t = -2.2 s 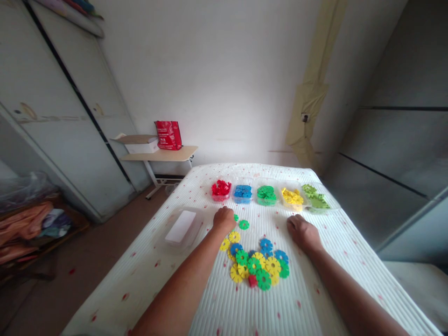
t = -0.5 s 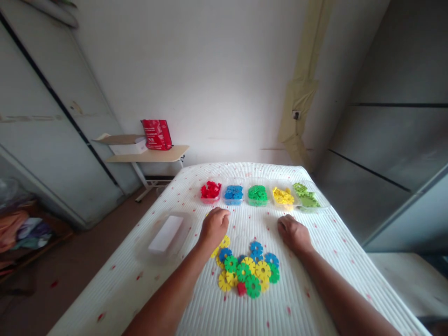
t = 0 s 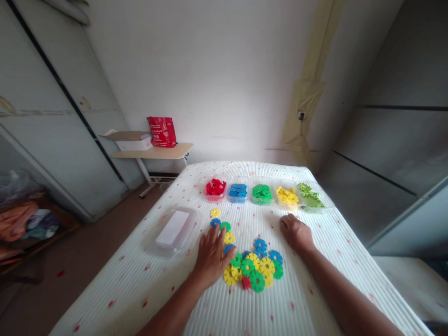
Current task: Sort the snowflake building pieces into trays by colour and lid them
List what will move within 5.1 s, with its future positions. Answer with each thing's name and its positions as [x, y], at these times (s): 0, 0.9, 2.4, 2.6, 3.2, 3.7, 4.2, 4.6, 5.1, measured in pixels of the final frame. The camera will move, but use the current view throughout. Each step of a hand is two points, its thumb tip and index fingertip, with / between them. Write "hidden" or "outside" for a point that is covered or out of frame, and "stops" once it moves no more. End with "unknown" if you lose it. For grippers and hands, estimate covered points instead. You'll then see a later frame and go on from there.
red cube piece: [246, 283] [255, 249] [266, 249] stops
green snowflake piece: hidden hidden [239, 222] [237, 221] [237, 221] [237, 221] [236, 220] [253, 189] hidden
green snowflake piece: [247, 267] [252, 232] [264, 226] [264, 226] [268, 227] [258, 221] [235, 220] [251, 189] hidden
blue snowflake piece: [229, 249] hidden hidden [231, 224] stops
blue snowflake piece: [260, 245] [262, 241] [272, 243] stops
left hand: [231, 250]/[225, 229] [262, 253]/[251, 222] [266, 254]/[263, 233] [272, 262]/[267, 235] [222, 242]/[229, 235] [217, 244]/[227, 239] [216, 242]/[225, 239] stops
right hand: [283, 223]/[283, 227] [284, 222]/[283, 227] [283, 222]/[283, 227] [283, 222]/[283, 227] [268, 231]/[267, 223] [258, 226]/[257, 222] [238, 226]/[234, 219] [253, 194]/[251, 185] [279, 221]/[277, 222]

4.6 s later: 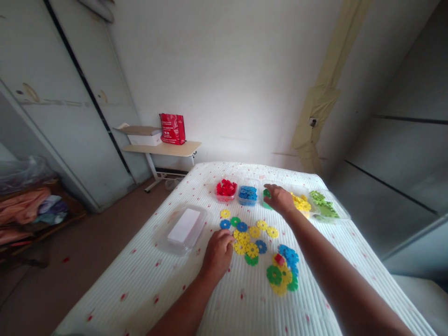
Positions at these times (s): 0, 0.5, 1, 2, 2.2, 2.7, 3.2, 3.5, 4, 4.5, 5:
yellow snowflake piece: [225, 214] [225, 214] [225, 214] [234, 213] [266, 221] [263, 225] stops
yellow snowflake piece: [272, 231] [272, 231] [272, 231] [272, 231] [272, 231] [272, 231] [287, 230] [306, 207] hidden hidden hidden
left hand: [227, 244]/[236, 242] [229, 246]/[235, 240] [226, 252]/[232, 245] [234, 216]/[234, 208] [264, 224]/[266, 214] [257, 230]/[265, 226] [238, 245]/[240, 239] [234, 241]/[236, 233] stops
right hand: [266, 199]/[264, 189] [293, 229]/[289, 230] [293, 228]/[292, 231] [294, 227]/[292, 231] [298, 227]/[294, 228] [294, 231]/[288, 221] [287, 237]/[284, 230] [301, 210]/[301, 200] [304, 243]/[294, 239] [296, 261]/[287, 251] [291, 257]/[283, 247]

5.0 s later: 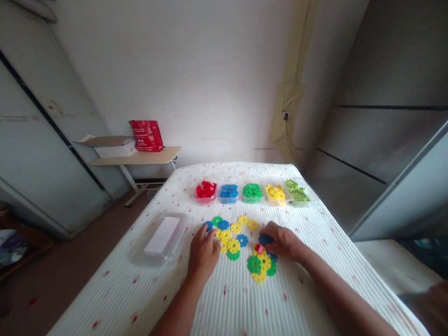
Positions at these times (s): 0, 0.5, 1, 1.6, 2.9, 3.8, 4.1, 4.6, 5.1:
red cube piece: [259, 249] [259, 249] [259, 249] hidden [223, 207] hidden hidden hidden hidden
blue snowflake piece: [208, 225] [208, 225] [208, 225] [208, 225] [208, 225] [211, 227] [211, 229] [229, 226] [231, 226]
green snowflake piece: [254, 264] [254, 264] [254, 264] [252, 257] [254, 247] stops
left hand: [215, 242]/[216, 232] [215, 242]/[216, 232] [215, 243]/[216, 232] [225, 247]/[225, 233] [211, 245]/[219, 237] [216, 231]/[213, 228] [214, 232]/[212, 227] [231, 232]/[231, 226] [230, 233]/[230, 229]
right hand: [268, 245]/[261, 237] [266, 241]/[262, 235] [235, 189]/[235, 179] [264, 279]/[254, 265] [223, 207]/[220, 204] [271, 217]/[268, 218] stops

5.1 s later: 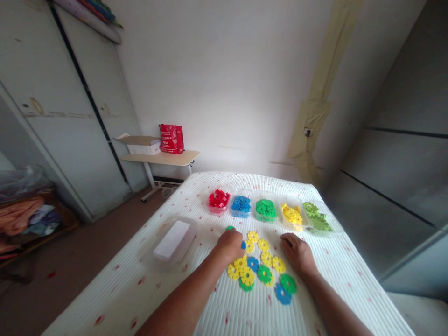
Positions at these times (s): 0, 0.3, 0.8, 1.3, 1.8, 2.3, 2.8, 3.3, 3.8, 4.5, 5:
green snowflake piece: [288, 284] [288, 284] [288, 284] [288, 284] [288, 284] [288, 284] [288, 284] [288, 284] [288, 284] [288, 284] [279, 262]
blue snowflake piece: [283, 293] [283, 293] [283, 293] [283, 293] [283, 293] [283, 293] [283, 293] [283, 293] [283, 293] [283, 293] [276, 272]
yellow snowflake piece: [278, 264] [278, 264] [278, 264] [278, 264] [278, 264] [279, 261] [265, 255] [272, 242] [264, 245] hidden hidden
yellow snowflake piece: [267, 259] [267, 259] [267, 259] [267, 259] [267, 259] [267, 259] [264, 256] [272, 242] [264, 245] hidden hidden
left hand: [239, 250]/[239, 246] [237, 252]/[238, 245] [246, 203]/[245, 194] [238, 245]/[238, 231] [245, 253]/[246, 234] [228, 236]/[230, 229] [229, 235]/[230, 230] [230, 237]/[230, 231] stops
right hand: [284, 241]/[280, 241] [285, 241]/[280, 241] [285, 241]/[280, 241] [284, 243]/[280, 243] [283, 268]/[278, 254] [280, 266]/[278, 259] [265, 258]/[267, 256] [271, 244]/[270, 239] [266, 249]/[263, 242] [287, 236]/[285, 235] [276, 324]/[262, 285]

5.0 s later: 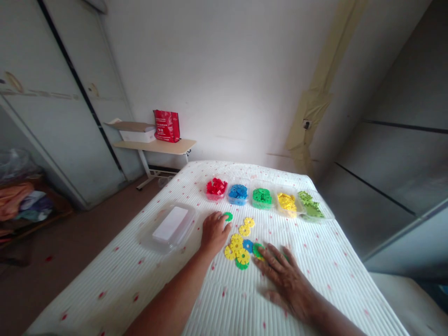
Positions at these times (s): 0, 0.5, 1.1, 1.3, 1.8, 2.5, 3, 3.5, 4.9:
green snowflake piece: [228, 217] [228, 217] [228, 217] [228, 217] [228, 217] [228, 217] [234, 217] [251, 221] hidden
green snowflake piece: [258, 250] [254, 226] [253, 226] [253, 225] [249, 222] [249, 222] [249, 222] [251, 221] hidden
green snowflake piece: [273, 244] [266, 230] [264, 229] [265, 230] [266, 231] stops
blue snowflake piece: [270, 253] [265, 237] [263, 239] [267, 241] stops
left hand: [228, 224]/[228, 218] [224, 226]/[228, 218] [224, 226]/[229, 220] [224, 225]/[229, 219] [225, 226]/[230, 218] [227, 225]/[226, 214] [235, 220]/[232, 217] [250, 227]/[248, 222] [228, 226]/[232, 226]
right hand: [268, 296]/[256, 264] [271, 228]/[264, 222] [258, 240]/[254, 235] [259, 240]/[255, 232] [258, 241]/[254, 231] [280, 224]/[276, 224] [277, 225]/[274, 225] [280, 222]/[277, 224] [281, 223]/[277, 224]

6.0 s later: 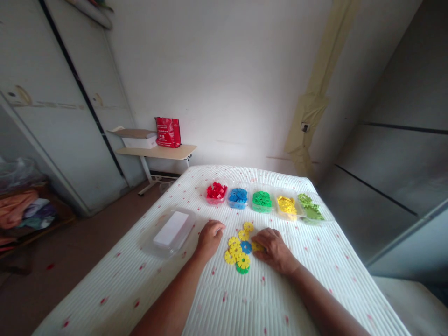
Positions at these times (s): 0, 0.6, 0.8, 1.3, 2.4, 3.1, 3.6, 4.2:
yellow snowflake piece: [249, 227] [248, 227] [248, 227] [284, 198] hidden hidden hidden hidden
green snowflake piece: [268, 236] [268, 236] [268, 236] [268, 236] [255, 236] stops
yellow snowflake piece: [234, 243] [234, 243] [234, 243] [234, 243] [234, 243] [232, 237] [229, 236] [243, 232]
left hand: [218, 232]/[225, 230] [218, 231]/[225, 230] [219, 232]/[225, 230] [219, 231]/[225, 230] [222, 234]/[227, 232] [226, 243]/[237, 227] [225, 243]/[230, 235] [242, 236]/[242, 230]
right hand: [256, 254]/[251, 243] [252, 233]/[242, 225] [251, 233]/[245, 225] [283, 200]/[282, 191] [263, 248]/[260, 243] [263, 247]/[260, 245] [263, 247]/[261, 245] [270, 239]/[266, 240]

